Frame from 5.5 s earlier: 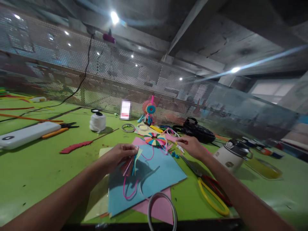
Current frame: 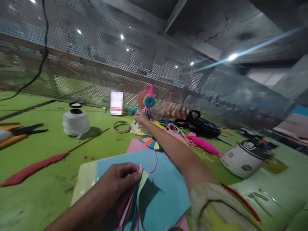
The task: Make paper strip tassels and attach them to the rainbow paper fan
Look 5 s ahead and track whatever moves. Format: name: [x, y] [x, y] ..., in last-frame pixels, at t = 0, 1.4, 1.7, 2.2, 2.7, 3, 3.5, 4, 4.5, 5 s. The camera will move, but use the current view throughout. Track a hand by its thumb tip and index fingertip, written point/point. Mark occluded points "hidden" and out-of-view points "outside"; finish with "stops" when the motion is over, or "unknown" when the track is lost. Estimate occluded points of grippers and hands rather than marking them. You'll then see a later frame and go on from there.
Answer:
multicolored paper strip tassel with pink cord: [135, 192] [137, 202] [134, 199] [132, 196] [133, 196] [133, 193] [133, 199] [134, 198] [135, 200] [140, 197]
light blue paper strip: hidden [161, 193] [156, 191] [160, 199] [161, 201] [161, 201] [151, 186] [153, 186] [153, 189] [163, 206]
left hand: [147, 173]/[142, 177] [150, 179]/[147, 180] [150, 173]/[144, 178] [148, 171]/[144, 178] [148, 173]/[142, 178] [147, 173]/[142, 176] [150, 173]/[146, 182] [149, 175]/[143, 181] [150, 177]/[144, 183] [148, 177]/[147, 180]
right hand: [134, 115]/[135, 115] [145, 180]/[147, 175] [147, 185]/[145, 170] [154, 185]/[147, 167] [183, 134]/[175, 132] [158, 162]/[158, 171] [150, 180]/[152, 180] [151, 183]/[152, 185] [148, 180]/[150, 185] [147, 179]/[150, 183]

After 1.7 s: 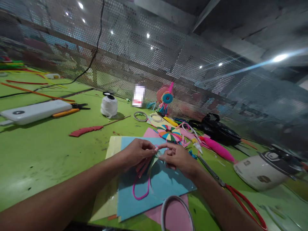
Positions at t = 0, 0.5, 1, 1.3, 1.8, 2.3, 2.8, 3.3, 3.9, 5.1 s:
multicolored paper strip tassel with pink cord: [147, 165] [146, 163] [146, 164] [147, 162] [146, 165] [147, 165] [147, 166] [150, 167] [153, 167] [150, 178]
light blue paper strip: [165, 163] [167, 170] [168, 171] [168, 171] [161, 160] [163, 161] [162, 161] [169, 174] [163, 172] [163, 165]
left hand: [162, 149]/[156, 155] [160, 148]/[155, 155] [160, 150]/[154, 154] [159, 150]/[154, 153] [162, 150]/[156, 158] [160, 152]/[155, 157] [161, 153]/[155, 159] [159, 154]/[158, 158] [158, 155]/[162, 157] [163, 166]/[162, 170]
right hand: [158, 158]/[157, 150] [163, 161]/[159, 148] [195, 127]/[187, 126] [169, 144]/[168, 152] [161, 157]/[161, 158] [161, 159]/[161, 162] [159, 156]/[160, 161] [159, 154]/[160, 159] [161, 154]/[162, 159] [166, 162]/[165, 166]

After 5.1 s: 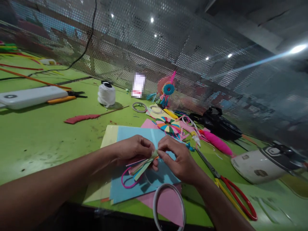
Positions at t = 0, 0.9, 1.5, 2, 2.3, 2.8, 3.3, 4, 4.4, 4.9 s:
multicolored paper strip tassel with pink cord: [143, 166] [145, 167] [144, 164] [143, 166] [143, 164] [142, 167] [143, 164] stops
light blue paper strip: [156, 154] [153, 144] [157, 151] [149, 142] [154, 146] [155, 151] [153, 150] [155, 148] [154, 145] [152, 140]
left hand: [157, 156]/[156, 159] [158, 155]/[159, 158] [157, 148]/[158, 154] [157, 153]/[158, 160] [159, 151]/[156, 159] [158, 153]/[157, 158] [160, 151]/[154, 154] [156, 147]/[155, 150] [158, 151]/[156, 154] [159, 151]/[156, 156]
right hand: [160, 152]/[160, 155] [160, 153]/[161, 156] [161, 150]/[161, 153] [160, 151]/[160, 152] [161, 150]/[158, 152] [159, 151]/[159, 154] [157, 147]/[157, 149] [158, 146]/[157, 148] [157, 147]/[155, 150] [158, 147]/[157, 148]

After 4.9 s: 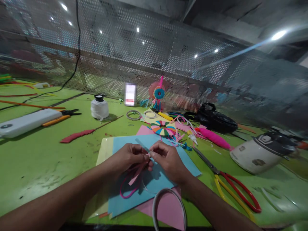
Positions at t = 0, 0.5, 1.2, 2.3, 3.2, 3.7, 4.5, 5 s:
multicolored paper strip tassel with pink cord: [138, 171] [138, 171] [139, 169] [143, 168] [141, 166] [142, 170] [139, 163] [143, 167]
light blue paper strip: [144, 148] [143, 146] [141, 147] [147, 150] [136, 146] [149, 169] [148, 155] [148, 156]
left hand: [152, 157]/[150, 162] [152, 155]/[150, 164] [152, 152]/[151, 161] [150, 152]/[146, 160] [152, 152]/[139, 150] [152, 160]/[146, 157] [148, 151]/[146, 154] [150, 154]/[151, 158]
right hand: [151, 153]/[150, 154] [150, 153]/[150, 150] [150, 154]/[151, 153] [149, 155]/[151, 152] [148, 158]/[145, 157] [149, 156]/[151, 162] [154, 156]/[147, 147] [153, 160]/[145, 163]

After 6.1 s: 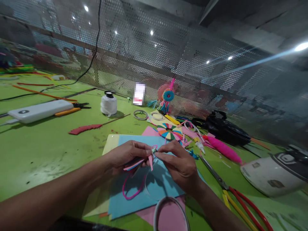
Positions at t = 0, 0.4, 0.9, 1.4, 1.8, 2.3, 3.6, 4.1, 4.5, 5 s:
multicolored paper strip tassel with pink cord: [141, 162] [141, 162] [141, 163] [141, 163] [142, 165] [141, 165] [141, 168] [144, 170] [145, 168] [150, 166]
light blue paper strip: [154, 151] [154, 152] [154, 153] [155, 154] [155, 156] [154, 156] [155, 159] [157, 160] [157, 158] [153, 154]
left hand: [154, 152]/[155, 156] [154, 153]/[155, 158] [154, 154]/[153, 159] [154, 154]/[156, 157] [154, 158]/[155, 160] [154, 159]/[155, 161] [155, 161]/[159, 163] [155, 160]/[161, 165] [154, 152]/[160, 164] [158, 161]/[156, 157]
right hand: [164, 159]/[154, 156] [164, 162]/[154, 160] [167, 162]/[155, 159] [164, 165]/[154, 163] [166, 166]/[153, 165] [162, 164]/[153, 162] [159, 163]/[154, 160] [159, 157]/[160, 163] [159, 156]/[158, 160] [157, 157]/[155, 153]

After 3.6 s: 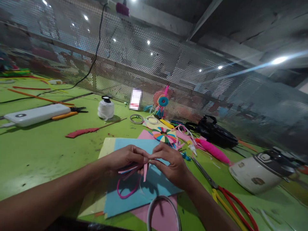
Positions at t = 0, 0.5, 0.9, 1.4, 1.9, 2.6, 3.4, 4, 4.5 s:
multicolored paper strip tassel with pink cord: [136, 167] [139, 169] [140, 168] [144, 167] [145, 165] [140, 170] [158, 160] [154, 152] [151, 155]
left hand: [149, 161]/[153, 163] [149, 160]/[154, 164] [148, 152]/[154, 164] [152, 161]/[150, 158] [152, 157]/[149, 151] [149, 156]/[150, 165] [152, 163]/[162, 156] [149, 152]/[151, 155] [149, 155]/[150, 156]
right hand: [152, 162]/[148, 159] [153, 157]/[154, 162] [153, 156]/[152, 160] [151, 158]/[149, 154] [152, 157]/[150, 158] [153, 159]/[151, 141] [159, 150]/[157, 142] [161, 148]/[161, 141] [152, 154]/[151, 147]

